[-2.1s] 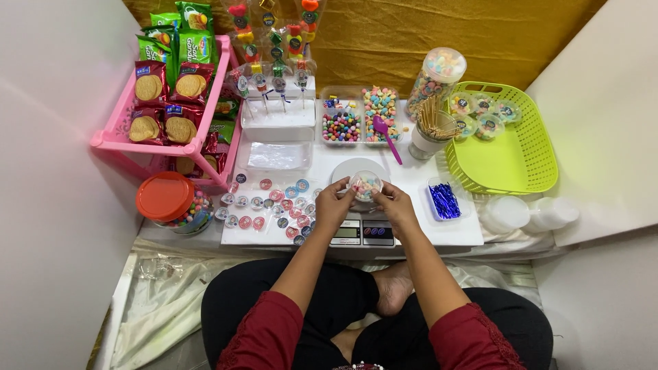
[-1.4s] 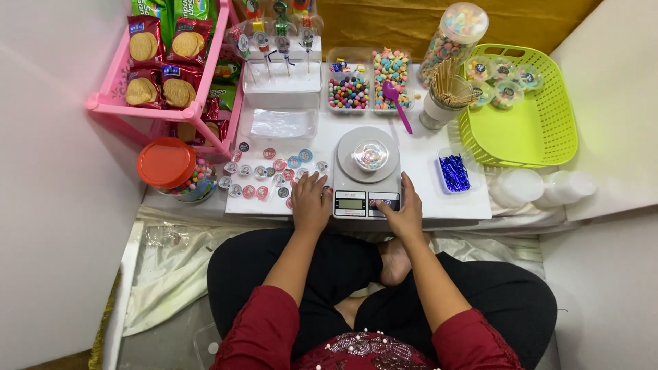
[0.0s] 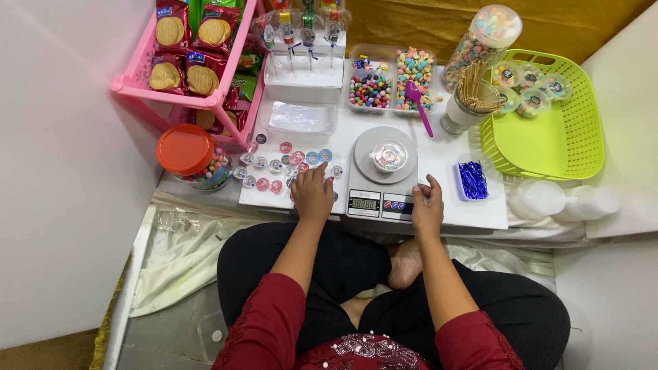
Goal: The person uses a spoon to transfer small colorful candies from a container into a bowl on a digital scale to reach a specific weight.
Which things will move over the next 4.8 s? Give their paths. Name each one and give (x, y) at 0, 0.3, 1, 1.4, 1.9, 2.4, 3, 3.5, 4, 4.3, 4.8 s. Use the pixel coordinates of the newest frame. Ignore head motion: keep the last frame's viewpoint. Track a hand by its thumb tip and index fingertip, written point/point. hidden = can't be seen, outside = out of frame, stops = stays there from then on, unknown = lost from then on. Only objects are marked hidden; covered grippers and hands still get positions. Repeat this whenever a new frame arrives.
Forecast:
left hand: (329, 179)/(326, 165) (337, 183)/(333, 166) (338, 189)/(331, 168) (331, 188)/(326, 164) (329, 188)/(327, 163) (327, 186)/(327, 163) (331, 191)/(327, 163) (331, 190)/(327, 164) (334, 187)/(326, 163) (338, 186)/(324, 162) (340, 179)/(330, 163)
right hand: (416, 189)/(427, 177) (413, 191)/(425, 177) (353, 198)/(348, 190) (332, 180)/(334, 177) (333, 177)/(336, 178) (334, 176)/(337, 178) (332, 175)/(334, 176) (334, 172)/(337, 174) (338, 169)/(340, 170) (342, 169)/(341, 170) (349, 171)/(345, 172)

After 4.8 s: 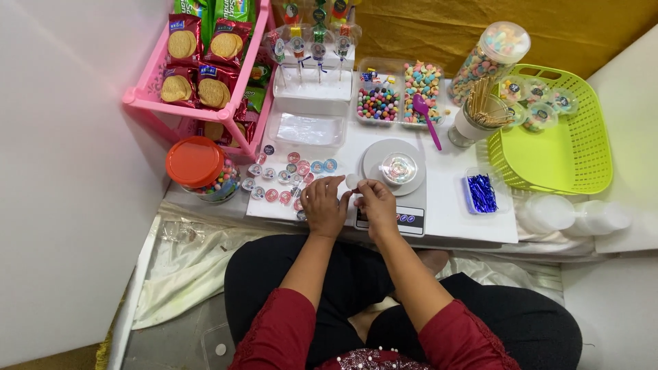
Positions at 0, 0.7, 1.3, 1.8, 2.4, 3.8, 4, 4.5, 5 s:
small round sticker label: (353, 182) (369, 185) (374, 185) (387, 185) (412, 169) (396, 170) stops
left hand: (353, 191)/(343, 175) (351, 187)/(354, 183) (367, 188)/(370, 189) (377, 185)/(380, 186) (381, 178)/(384, 173) (397, 174)/(393, 163) (400, 182)/(396, 164) stops
right hand: (362, 184)/(359, 185) (375, 189)/(371, 188) (375, 192)/(375, 190) (396, 187)/(398, 185) (418, 172)/(420, 172) (411, 176)/(404, 176) (408, 173)/(402, 172) (420, 174)/(411, 173) (421, 173)/(413, 171)

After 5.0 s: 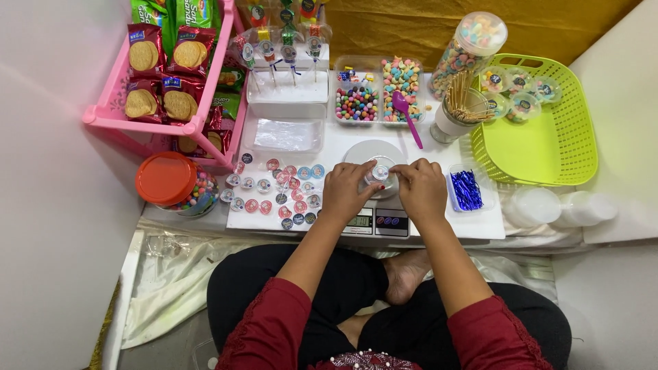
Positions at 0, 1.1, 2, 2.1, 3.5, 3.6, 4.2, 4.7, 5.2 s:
clear lidded cup filled with pastel candies: (379, 174) (469, 151) (546, 126) (548, 127) (571, 119) stops
small round sticker label: (380, 173) (472, 151) (549, 124) (551, 124) (575, 116) stops
clear plastic cup with hinged lid: hidden hidden hidden hidden (592, 205) (590, 205) (633, 216) (599, 171) (418, 188)
left hand: (381, 185)/(374, 163) (336, 178)/(338, 171) (334, 182)/(339, 171) (335, 181)/(341, 170) (335, 189)/(344, 172) (335, 189)/(343, 175) (342, 200)/(344, 187) (339, 191)/(341, 182) (353, 175)/(376, 187)
right hand: (401, 175)/(393, 173) (485, 153)/(487, 146) (555, 133)/(558, 133) (557, 134)/(558, 136) (589, 202)/(619, 190) (584, 204)/(613, 192) (627, 214)/outside (593, 180)/(629, 167) (412, 208)/(438, 177)

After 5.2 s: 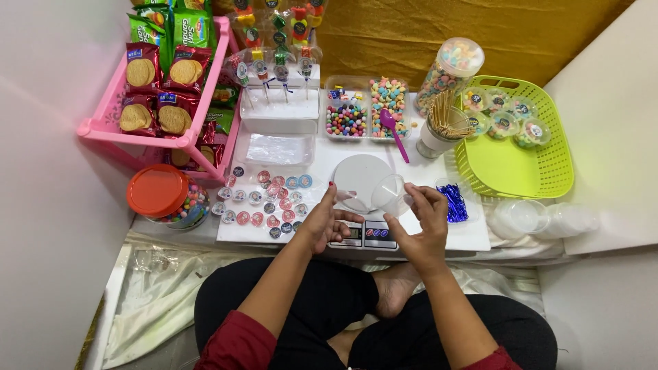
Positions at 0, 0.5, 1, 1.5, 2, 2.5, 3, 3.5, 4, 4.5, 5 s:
clear plastic cup with hinged lid: (391, 195) (367, 189) (373, 190) (370, 188) (373, 187) (373, 187) (360, 187) (353, 185) stops
purple plastic spoon: (395, 135) (395, 135) (396, 136) (397, 124) (400, 128) (403, 127) (402, 126) (402, 133) (411, 137) (408, 152) (402, 177)
small blue candy: hidden hidden hidden hidden hidden hidden hidden (385, 125) (393, 126) (385, 139) (374, 165)
left hand: (329, 184)/(353, 196) (320, 198)/(311, 167) (319, 185)/(302, 168) (316, 201)/(307, 169) (322, 199)/(317, 178) (326, 198)/(317, 183) (325, 198)/(315, 175) (320, 195)/(318, 176) (317, 187)/(317, 164) (319, 181)/(319, 172) (323, 181)/(323, 177)
right hand: (384, 215)/(407, 184) (400, 188)/(411, 172) (405, 162)/(417, 153) (418, 132)/(419, 127) (408, 128)/(405, 126) (407, 128)/(404, 127) (404, 131)/(401, 128) (413, 141)/(412, 132) (427, 147)/(426, 139) (428, 165)/(427, 158) (422, 187)/(419, 178)

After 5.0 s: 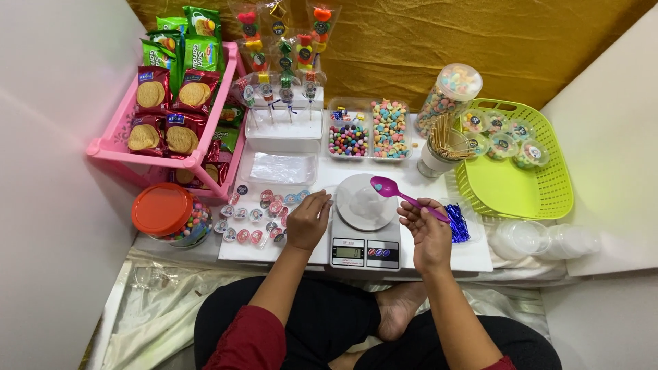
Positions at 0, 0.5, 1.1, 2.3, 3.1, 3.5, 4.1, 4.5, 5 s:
clear plastic cup with hinged lid: (357, 203) (373, 203) (370, 198) (374, 196) stops
purple plastic spoon: (406, 198) (410, 200) (416, 144) (403, 139) (403, 146) (409, 142) (412, 148) stops
small blue candy: (378, 186) (378, 203) stops
right hand: (426, 209)/(423, 200) (420, 212)/(414, 206) (416, 149)/(413, 144) (407, 145)/(404, 141) (408, 150)/(404, 148) (411, 148)/(407, 144) (414, 150)/(410, 149) stops

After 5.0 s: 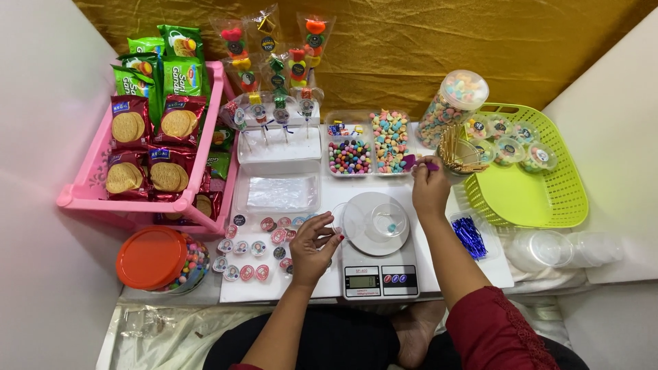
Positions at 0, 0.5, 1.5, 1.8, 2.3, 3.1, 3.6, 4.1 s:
clear plastic cup with hinged lid: (389, 221) (389, 220) (388, 221) (389, 221) (387, 222) (377, 215) stops
purple plastic spoon: (419, 163) (419, 166) (425, 174) (425, 176) (431, 180) (404, 223) (402, 220) (420, 208)
small blue candy: (392, 228) (392, 228) (392, 228) (392, 228) (392, 231) (384, 225) stops
small blue candy: hidden (401, 159) (405, 164) (402, 162) (404, 165) (377, 214) (367, 222) (368, 221)
left hand: (341, 235)/(331, 217) (342, 233)/(331, 216) (342, 234)/(332, 217) (341, 236)/(331, 219) (338, 239)/(329, 222) (332, 234)/(322, 218) (329, 229)/(321, 215) (312, 238)/(314, 241)
right hand: (422, 167)/(416, 166) (425, 170)/(421, 167) (434, 178)/(434, 173) (440, 184)/(440, 178) (452, 189)/(451, 184) (414, 228)/(405, 227) (412, 227)/(403, 226) (434, 216)/(427, 214)

